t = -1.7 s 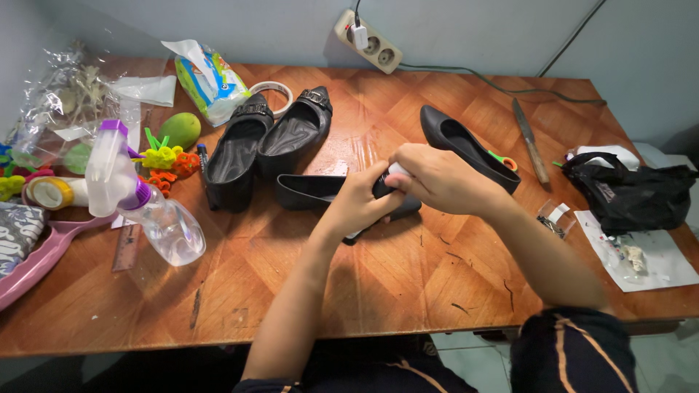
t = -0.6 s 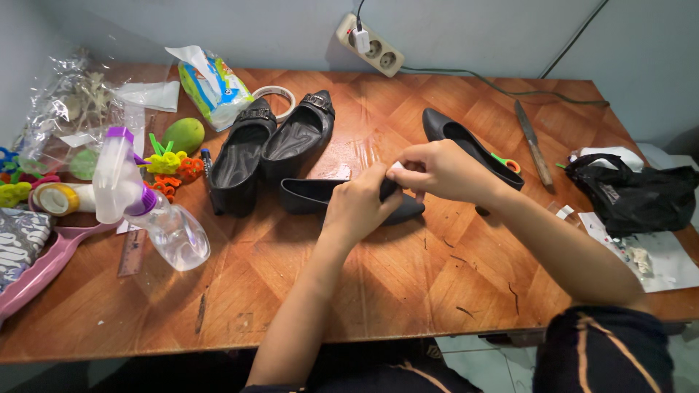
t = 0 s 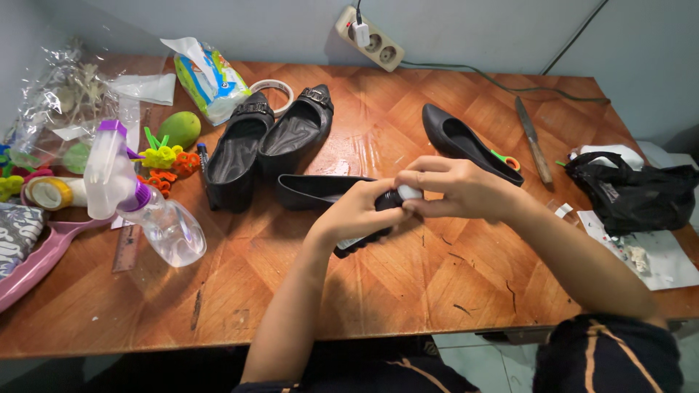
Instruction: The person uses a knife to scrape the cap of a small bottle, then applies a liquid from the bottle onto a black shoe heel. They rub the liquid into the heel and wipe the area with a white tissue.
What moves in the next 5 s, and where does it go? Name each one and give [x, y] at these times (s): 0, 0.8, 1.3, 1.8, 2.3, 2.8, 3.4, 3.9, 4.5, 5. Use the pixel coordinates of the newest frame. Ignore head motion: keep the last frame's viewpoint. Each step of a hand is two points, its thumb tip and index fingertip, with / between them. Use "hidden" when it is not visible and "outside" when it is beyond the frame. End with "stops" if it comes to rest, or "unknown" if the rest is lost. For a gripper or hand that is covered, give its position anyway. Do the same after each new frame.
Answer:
small black bottle: [371, 219] [377, 182] [391, 186] [389, 197] [388, 186] [384, 186] [382, 207] [388, 193] [393, 195] [384, 215]
white bottle cap: [410, 192] [390, 156] [408, 165] [415, 171] [406, 163] [399, 163] [413, 178] [404, 166] [414, 172] [418, 180]
left hand: [409, 211]/[410, 207] [401, 173]/[379, 161] [416, 180]/[399, 169] [418, 193]/[411, 181] [414, 181]/[401, 164] [409, 181]/[395, 169] [420, 201]/[415, 179] [414, 184]/[396, 173] [422, 196]/[410, 175] [422, 199]/[415, 195]
right hand: [413, 209]/[398, 186] [381, 158]/[395, 162] [402, 170]/[404, 166] [414, 185]/[406, 162] [408, 158]/[406, 156] [395, 171]/[402, 167] [417, 190]/[399, 168] [398, 173]/[412, 174] [412, 184]/[408, 174] [420, 191]/[409, 174]

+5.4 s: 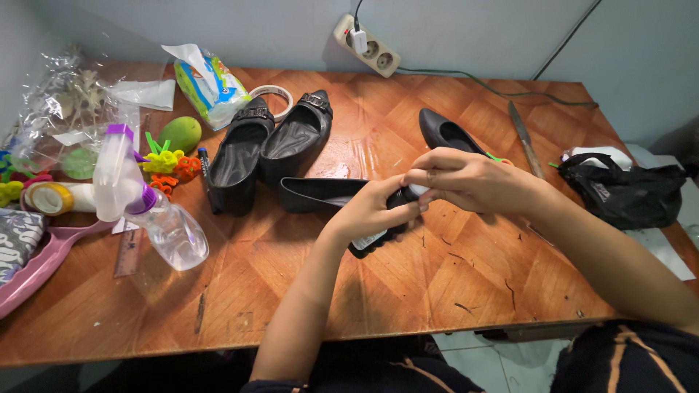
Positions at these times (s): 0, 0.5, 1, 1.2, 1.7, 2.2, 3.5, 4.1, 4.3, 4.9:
small black bottle: [383, 221] [393, 197] [385, 187] [385, 187] [389, 190] [415, 203] [456, 160] [446, 155] [446, 155] [445, 165]
white bottle cap: [418, 188] [411, 170] [414, 169] [426, 149] [431, 157] [447, 170] [516, 150] [507, 152] [501, 155] [464, 174]
left hand: [421, 209]/[422, 199] [418, 199]/[401, 180] [410, 183]/[397, 178] [412, 184]/[398, 170] [423, 202]/[398, 171] [447, 215]/[426, 184] [483, 169]/[459, 143] [471, 162]/[450, 130] [473, 165]/[447, 123] [415, 181]/[401, 170]
right hand: [426, 197]/[407, 179] [400, 179]/[408, 170] [409, 177]/[406, 160] [424, 162]/[418, 141] [446, 147]/[427, 144] [467, 163]/[442, 156] [537, 147]/[515, 138] [529, 148]/[507, 141] [523, 150]/[501, 144] [473, 175]/[462, 165]

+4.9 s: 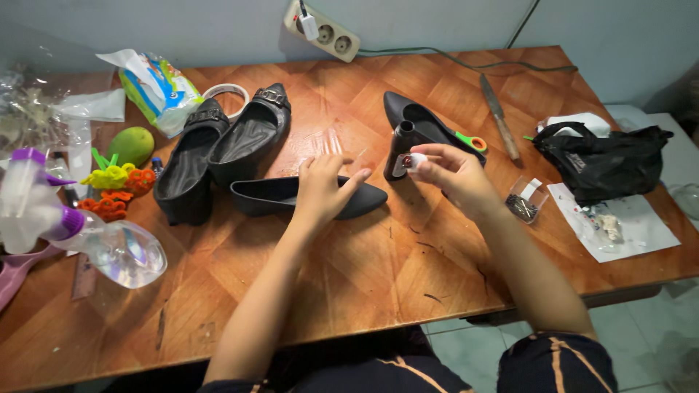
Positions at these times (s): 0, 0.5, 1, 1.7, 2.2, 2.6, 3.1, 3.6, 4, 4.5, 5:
white bottle cap: [415, 163] [387, 191] [384, 193] [386, 194] [389, 192] [387, 194] [392, 193] [386, 186] [376, 196] stops
left hand: [365, 175]/[352, 164] [344, 186]/[342, 180] [346, 185]/[342, 175] [346, 186]/[341, 176] [346, 187]/[342, 176] [346, 187]/[343, 175] [346, 186]/[342, 175] [345, 186]/[342, 175] [346, 183]/[345, 177] [373, 199]/[366, 191] [372, 197]/[369, 192]
right hand: [423, 164]/[414, 154] [391, 199]/[388, 183] [387, 200]/[386, 185] [391, 202]/[390, 185] [393, 197]/[391, 184] [390, 201]/[388, 185] [394, 200]/[394, 183] [390, 192]/[387, 173] [374, 206]/[379, 187] [376, 208]/[377, 187] [382, 202]/[379, 186]

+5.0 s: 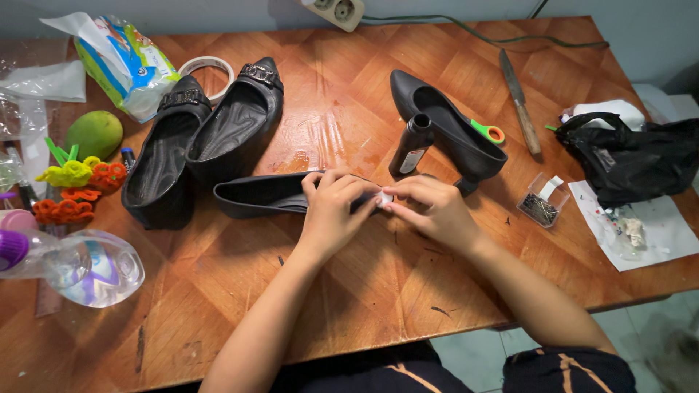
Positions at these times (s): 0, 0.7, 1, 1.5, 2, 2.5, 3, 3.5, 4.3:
left hand: [378, 200]/[374, 194] [376, 202]/[372, 195] [377, 201]/[378, 197] [368, 204]/[371, 201] [367, 212]/[377, 202] [375, 206]/[373, 202] [387, 209]/[374, 183] stops
right hand: [389, 207]/[386, 189] [388, 207]/[386, 194] [390, 204]/[389, 193] [384, 203]/[383, 191] [386, 199]/[388, 196] [384, 204]/[387, 189] [396, 196]/[392, 179] stops

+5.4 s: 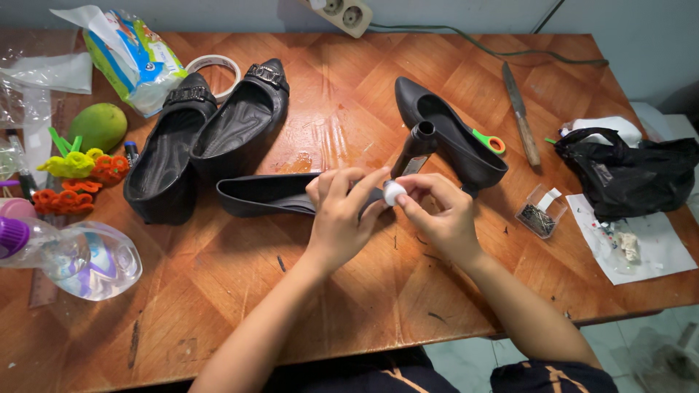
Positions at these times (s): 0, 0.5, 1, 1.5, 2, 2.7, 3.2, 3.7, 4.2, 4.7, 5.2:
white bottle cap: [393, 193] [387, 191] [386, 192] [386, 196] [408, 182] [384, 185] [368, 180] [363, 184] [363, 185] [385, 178] [397, 185]
white tissue: [94, 25] [94, 25] [94, 25] [94, 25] [94, 25] [94, 25] [94, 25] [83, 16] outside [181, 29] [301, 226]
left hand: [383, 205]/[383, 173] [387, 202]/[380, 190] [380, 198]/[378, 192] [379, 200]/[376, 198] [329, 172]/[371, 181] [312, 159]/[317, 161] [143, 17]/[133, 43] [117, 41]/[102, 51] outside [181, 32]/[182, 35] [282, 211]/[284, 219]
right hand: [400, 199]/[402, 181] [397, 197]/[400, 185] [395, 197]/[397, 187] [393, 201]/[394, 190] [423, 181]/[415, 175] [394, 184]/[388, 179] [381, 180]/[374, 175] [374, 183]/[368, 179] [377, 184]/[370, 180] [401, 177]/[392, 171] [418, 183]/[398, 181]

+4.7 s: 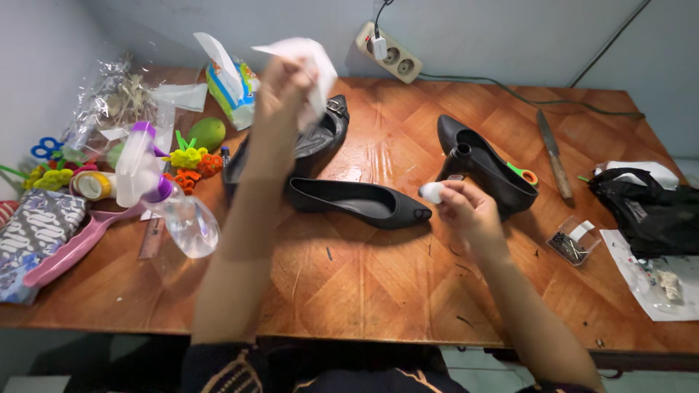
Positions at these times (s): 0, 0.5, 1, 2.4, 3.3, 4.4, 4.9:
white bottle cap: [431, 192] [443, 197] [436, 202] [392, 244] stops
white tissue: [310, 72] [366, 216] [383, 272] [382, 277] stops
left hand: [308, 74]/[306, 76] [353, 203]/[352, 211] [404, 296]/[393, 284] [392, 242]/[385, 245] [390, 249]/[382, 247] stops
right hand: [446, 192]/[438, 187] [461, 195]/[443, 194] [451, 200]/[440, 197] [400, 244]/[398, 245] [397, 252]/[402, 243] [395, 252]/[401, 247] [395, 248]/[398, 239]

